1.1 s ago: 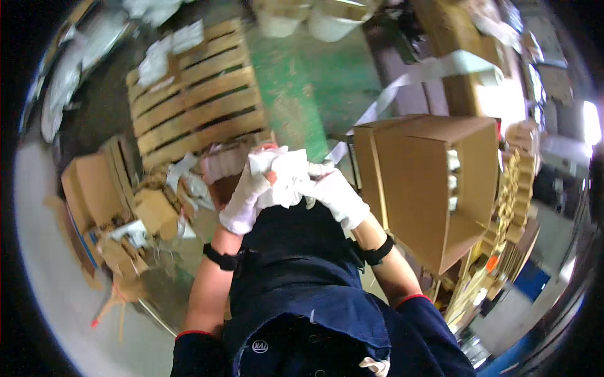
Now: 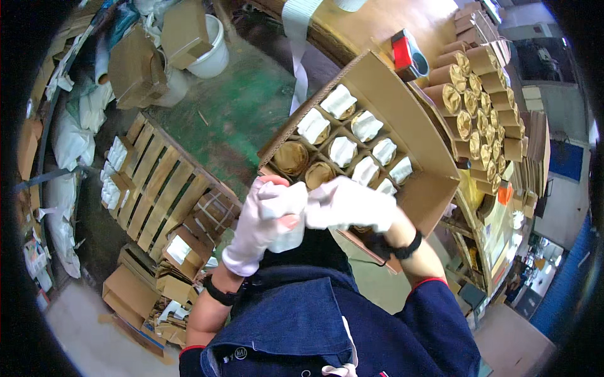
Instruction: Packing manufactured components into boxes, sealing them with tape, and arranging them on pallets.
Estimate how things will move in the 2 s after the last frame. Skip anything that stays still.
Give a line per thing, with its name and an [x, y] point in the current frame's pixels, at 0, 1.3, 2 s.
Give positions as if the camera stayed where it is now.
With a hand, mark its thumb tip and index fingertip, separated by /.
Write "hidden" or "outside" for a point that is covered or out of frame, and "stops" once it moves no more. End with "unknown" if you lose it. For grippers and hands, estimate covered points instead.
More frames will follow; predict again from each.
bunch of white packets: [289, 216] [312, 161] hidden
left hand: [297, 218]/[281, 181] [279, 214]/[279, 197] [190, 271]/[179, 273]
right hand: [310, 218]/[308, 213] [312, 153]/[313, 164] [412, 132]/[407, 119]

